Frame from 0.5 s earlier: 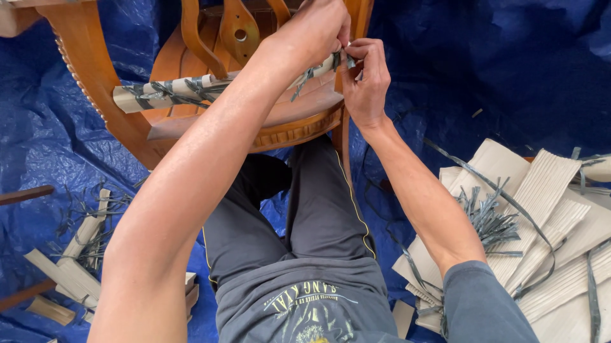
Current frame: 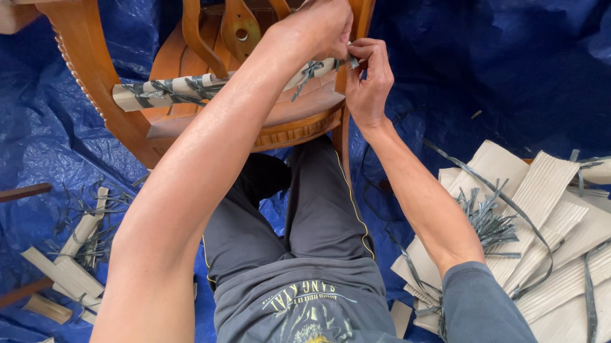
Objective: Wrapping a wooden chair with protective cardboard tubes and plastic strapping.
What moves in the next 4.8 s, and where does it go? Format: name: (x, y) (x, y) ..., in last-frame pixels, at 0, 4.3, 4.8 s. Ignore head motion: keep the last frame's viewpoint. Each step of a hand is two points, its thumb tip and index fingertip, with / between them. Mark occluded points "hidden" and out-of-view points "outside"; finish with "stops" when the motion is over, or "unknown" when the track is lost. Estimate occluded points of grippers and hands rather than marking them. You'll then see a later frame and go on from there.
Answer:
knotted gray plastic strap: (350, 60) (335, 93) (335, 93)
left hand: (336, 52)/(335, 41) (296, 211)/(294, 200) (296, 210)/(294, 200)

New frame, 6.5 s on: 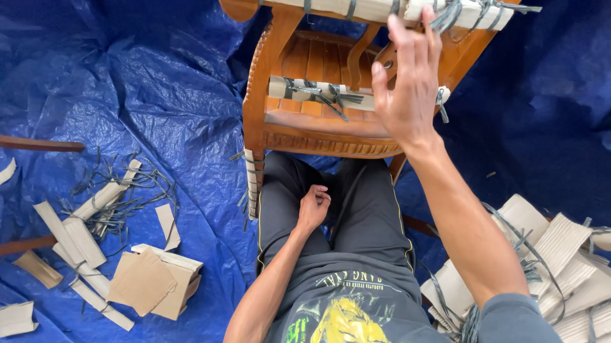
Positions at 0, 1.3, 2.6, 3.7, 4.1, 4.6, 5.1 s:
corrugated cardboard strip: hidden outside (603, 302) (596, 305) outside stops
left hand: (325, 198)/(325, 188) (498, 260)/(509, 249) (500, 293)/(507, 265) (498, 294)/(511, 267) (501, 293)/(520, 274) (495, 297)/(514, 277) (489, 297)/(507, 276)
right hand: (384, 65)/(395, 23) (546, 286)/(550, 285) (557, 320)/(565, 322) (577, 333)/(583, 334) (532, 303)/(541, 301) (505, 288)/(548, 302) (497, 285)/(515, 292)

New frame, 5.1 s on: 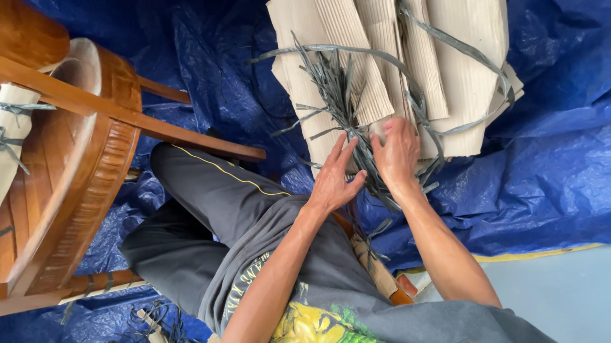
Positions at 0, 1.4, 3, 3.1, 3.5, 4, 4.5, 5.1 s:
rolled cardboard sleeve: (387, 67) (406, 73) (463, 88) (491, 84) (539, 62) (488, 116) (411, 199) (311, 161)
smooth cardboard strip: hidden hidden (452, 113) (466, 100) (466, 108) (445, 112) stops
left hand: (363, 176)/(355, 137) (363, 176)/(356, 138) (361, 177)/(356, 140) (361, 177)/(356, 141) (360, 177)/(355, 140) (353, 164)/(350, 143) (403, 200)/(397, 172) (332, 170)/(326, 148)
right hand: (373, 138)/(386, 127) (419, 121)/(433, 107) (546, 102)/(533, 85) (579, 93)/(562, 80) outside/(603, 126) unknown

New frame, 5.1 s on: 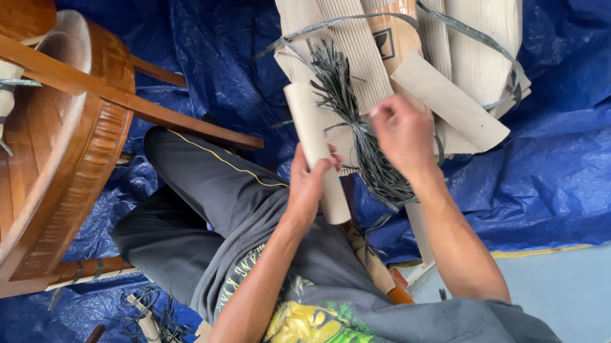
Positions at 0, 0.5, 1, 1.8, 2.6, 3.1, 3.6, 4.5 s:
rolled cardboard sleeve: (317, 152) (301, 154) (301, 155) (262, 162) (241, 89) (280, 73) (256, 61) (33, 132)
bundle of gray plastic straps: (357, 124) (359, 126) (358, 124) (391, 73) (345, 101) (341, 104) (342, 105) (392, 72)
left hand: (335, 163)/(329, 140) (309, 155)/(309, 133) (308, 153)/(308, 133) (265, 157)/(269, 145) (270, 99)/(267, 87) (298, 80)/(278, 64) (277, 66)/(280, 60) (77, 92)/(101, 82)
right hand: (378, 110)/(382, 106) (360, 136)/(367, 127) (359, 139)/(368, 126) (390, 91)/(394, 92) (341, 106)/(353, 103) (338, 110)/(348, 96) (338, 110)/(348, 98) (392, 81)/(401, 71)

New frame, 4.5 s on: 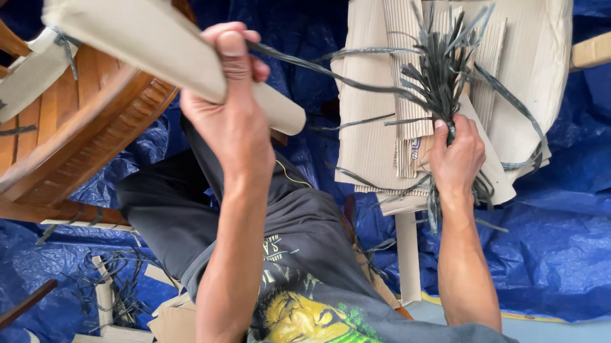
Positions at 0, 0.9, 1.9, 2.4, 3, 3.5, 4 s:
rolled cardboard sleeve: (177, 57) (141, 205) outside outside outside outside outside
bundle of gray plastic straps: (447, 116) (310, 205) stops
single gray plastic strap: (329, 73) (214, 192) (198, 225) (208, 224) (210, 221) outside hidden
left hand: (234, 38)/(248, 36) (145, 187)/(155, 176) outside outside outside outside outside
right hand: (440, 124)/(450, 118) (222, 197)/(229, 202) (201, 232)/(206, 239) (210, 230)/(214, 235) (212, 226)/(216, 231) outside outside

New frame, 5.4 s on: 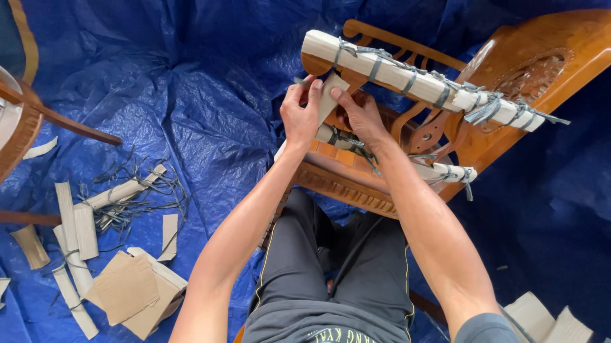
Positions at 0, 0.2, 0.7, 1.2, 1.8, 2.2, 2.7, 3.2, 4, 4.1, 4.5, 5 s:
rolled cardboard sleeve: (320, 107) (321, 107) (306, 123) (302, 122) (300, 123) (297, 124) (301, 124) (305, 123) (320, 112) stops
single gray plastic strap: (304, 82) (301, 85) (312, 88) (316, 94) (315, 96) (313, 97) (319, 97) (319, 93) (324, 109) (326, 106) (334, 103) (338, 103)
left hand: (317, 81)/(316, 78) (315, 83)/(318, 86) (322, 85)/(323, 85) (326, 89)/(324, 88) (324, 93)/(324, 92) (324, 94)/(325, 92) (327, 97)/(324, 97) (332, 104)/(332, 100) (315, 93)/(326, 89) (320, 94)/(329, 88) (331, 99)/(328, 96) (338, 88)/(331, 90)
right hand: (334, 90)/(335, 103) (333, 90)/(333, 104) (329, 93)/(338, 100) (332, 98)/(340, 100) (335, 112)/(330, 103) (339, 111)/(329, 101) (333, 93)/(336, 94) (324, 106)/(324, 94) (335, 107)/(331, 100) (336, 109)/(333, 101) (338, 104)/(343, 99) (338, 102)/(345, 101)

